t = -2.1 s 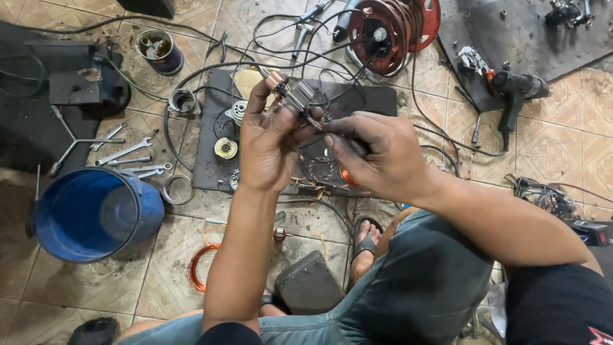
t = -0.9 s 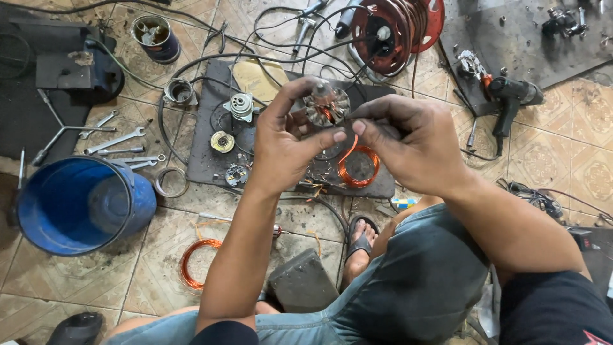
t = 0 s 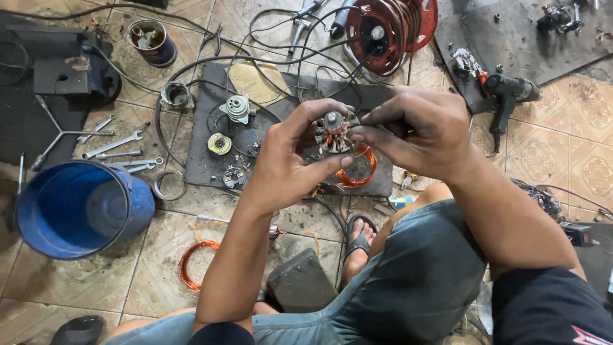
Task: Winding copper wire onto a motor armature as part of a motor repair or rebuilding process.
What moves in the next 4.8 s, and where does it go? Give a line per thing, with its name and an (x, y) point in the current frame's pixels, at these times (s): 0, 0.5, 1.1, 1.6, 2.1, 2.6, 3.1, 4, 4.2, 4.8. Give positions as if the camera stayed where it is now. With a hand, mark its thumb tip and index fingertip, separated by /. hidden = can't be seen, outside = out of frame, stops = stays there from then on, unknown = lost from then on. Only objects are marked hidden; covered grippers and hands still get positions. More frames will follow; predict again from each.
metal motor armature: (333, 132) (341, 152) (305, 111) (301, 109) (314, 122) (312, 118) (327, 127) (333, 162) stops
thin copper wire strand: (352, 130) (366, 131) (328, 124) (319, 135) (337, 128) (328, 135) (345, 119) (362, 141) (361, 140) (367, 139)
left hand: (352, 163)/(344, 110) (344, 178)/(353, 136) (293, 134)/(292, 84) (290, 112)/(284, 84) (321, 117)/(311, 99) (314, 107)/(310, 100) (339, 138)/(328, 101) (336, 193)/(348, 149) (332, 193)/(345, 153) (328, 196)/(336, 122)
right hand: (358, 125)/(368, 123) (370, 126)/(382, 117) (345, 126)/(329, 119) (328, 146)/(319, 130) (347, 127)/(353, 124) (350, 129)/(351, 136) (349, 120)/(369, 112) (365, 145)/(377, 133) (365, 142)/(373, 132) (371, 141)/(377, 126)

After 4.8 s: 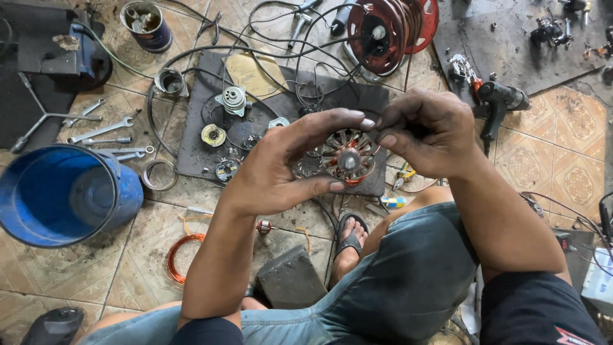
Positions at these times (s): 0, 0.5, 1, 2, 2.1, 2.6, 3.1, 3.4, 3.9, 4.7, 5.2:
metal motor armature: (348, 156) (324, 128) (296, 99) (320, 97) (320, 97) (315, 94) (309, 105) (322, 111) (336, 122) (345, 160) (335, 152)
thin copper wire strand: (376, 137) (350, 130) (323, 130) (327, 130) (326, 129) (337, 120) (335, 134) (340, 134) (354, 117) (370, 138) (361, 137)
left hand: (337, 193)/(351, 118) (311, 159)/(315, 94) (272, 107)/(294, 73) (291, 103)/(315, 99) (293, 104)/(317, 99) (294, 104)/(319, 84) (307, 109)/(298, 83) (322, 112)/(315, 88) (340, 132)/(336, 98) (341, 192)/(359, 145) (323, 186)/(337, 132)
right hand: (381, 140)/(387, 124) (360, 136)/(354, 122) (329, 149)/(331, 118) (338, 124)/(336, 104) (340, 123)/(339, 104) (336, 135)/(337, 111) (344, 141)/(352, 138) (355, 124)/(373, 128) (356, 120)/(376, 113) (373, 139)/(390, 128) (365, 141)/(367, 126)

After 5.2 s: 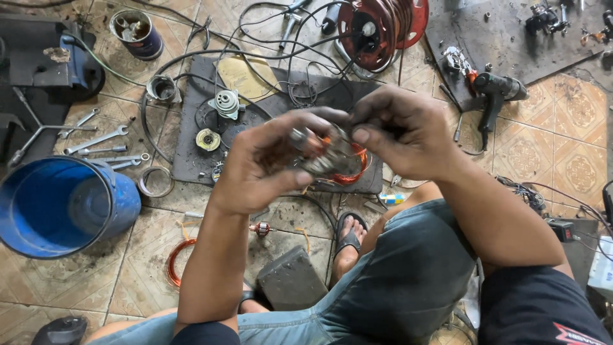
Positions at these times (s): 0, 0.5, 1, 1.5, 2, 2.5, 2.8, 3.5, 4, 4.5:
metal motor armature: (324, 149) (298, 105) (310, 112) (317, 116) (322, 122) (333, 147) (333, 159) (303, 127) (305, 107) (313, 118)
thin copper wire strand: (351, 133) (321, 134) (330, 134) (332, 133) (344, 126) (355, 136) (358, 135) (333, 135) (329, 130) (335, 129)
left hand: (313, 184)/(325, 129) (292, 117)/(283, 75) (308, 117)/(297, 87) (320, 124)/(310, 90) (329, 137)/(320, 95) (335, 185)/(341, 126) (328, 190)/(341, 147) (289, 160)/(291, 100) (299, 118)/(279, 79) (317, 126)/(303, 91)
right hand: (355, 137)/(357, 121) (330, 144)/(321, 124) (343, 128)/(354, 128) (346, 124)/(362, 128) (348, 122)/(367, 121) (357, 140)/(367, 131) (362, 137)/(377, 128) (344, 143)/(335, 133) (335, 135)/(336, 121) (345, 128)/(364, 130)

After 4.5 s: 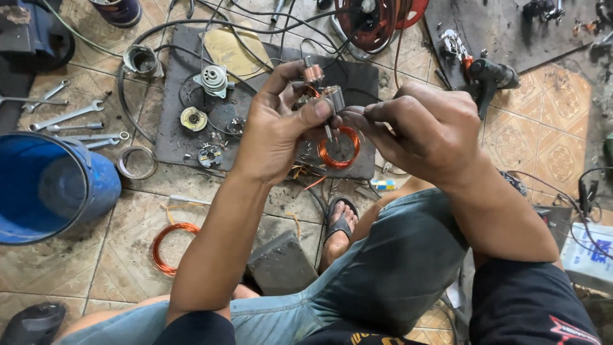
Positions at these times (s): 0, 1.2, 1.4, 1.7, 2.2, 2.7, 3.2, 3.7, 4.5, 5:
metal motor armature: (321, 100) (344, 140) (344, 137) (317, 109) (311, 84) (320, 98) (333, 107) (339, 135) (307, 87) (292, 79)
thin copper wire strand: (345, 112) (372, 113) (368, 111) (349, 111) (337, 114) (341, 113) (357, 107) (363, 115) (334, 103) (324, 111)
left hand: (326, 109)/(311, 68) (337, 175)/(355, 129) (328, 172)/(342, 119) (301, 150)/(301, 74) (308, 101)/(287, 53) (331, 111)/(309, 63) (343, 149)/(338, 83) (326, 172)/(348, 115) (302, 119)/(281, 51) (287, 99)/(264, 43)
right hand: (356, 112)/(378, 115) (380, 115)/(390, 107) (375, 117)/(380, 95) (357, 123)/(350, 112) (348, 125)/(343, 111) (353, 107)/(376, 113) (361, 111)/(369, 106) (371, 114)/(379, 106) (343, 114)/(333, 99) (343, 132)/(344, 125)

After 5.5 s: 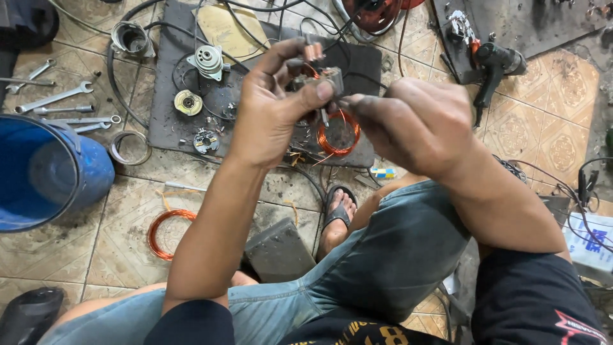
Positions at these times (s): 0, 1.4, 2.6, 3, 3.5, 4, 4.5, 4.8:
metal motor armature: (320, 83) (342, 103) (300, 77) (307, 67) (315, 73) (329, 90) (344, 109) (342, 125)
thin copper wire strand: (344, 103) (366, 100) (335, 100) (335, 99) (342, 94) (355, 89) (367, 94) (368, 102)
left hand: (329, 89)/(314, 44) (342, 149)/(347, 75) (282, 107)/(289, 33) (293, 80)/(287, 36) (330, 89)/(304, 41) (343, 129)/(330, 59) (337, 151)/(354, 88) (329, 165)/(350, 104)
right hand: (351, 97)/(365, 101) (358, 102)/(382, 98) (349, 110)/(335, 97) (344, 114)/(333, 98) (356, 96)/(368, 96) (357, 90)/(366, 82) (369, 103)/(380, 91) (374, 106)/(386, 92)

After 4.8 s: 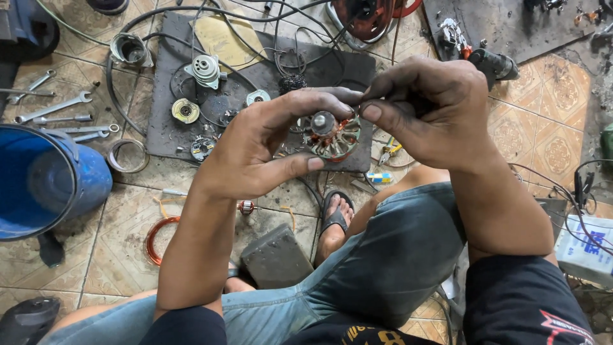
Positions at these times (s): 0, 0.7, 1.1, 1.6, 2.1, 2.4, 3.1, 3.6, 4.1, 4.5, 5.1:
metal motor armature: (331, 132) (299, 92) (292, 70) (318, 95) (334, 102) (338, 122) (323, 129) (296, 87) (298, 84) (318, 94) (334, 115)
thin copper wire strand: (358, 108) (331, 107) (329, 106) (353, 103) (373, 103) (367, 108) (350, 107) (326, 108) (327, 110) (344, 97) (356, 102)
left hand: (321, 171)/(339, 111) (280, 122)/(284, 51) (282, 81)/(264, 37) (331, 112)/(313, 62) (344, 143)/(341, 77) (337, 167)/(348, 95) (311, 171)/(329, 116) (277, 114)/(280, 50) (308, 95)/(289, 44) (328, 116)/(313, 57) (329, 157)/(336, 87)
right hand: (364, 113)/(375, 99) (344, 118)/(330, 107) (342, 122)/(345, 108) (352, 105)/(382, 109) (355, 104)/(386, 105) (363, 123)/(388, 106) (359, 113)/(372, 92) (336, 121)/(325, 107) (342, 112)/(351, 112) (349, 100)/(368, 98) (357, 111)/(369, 98)

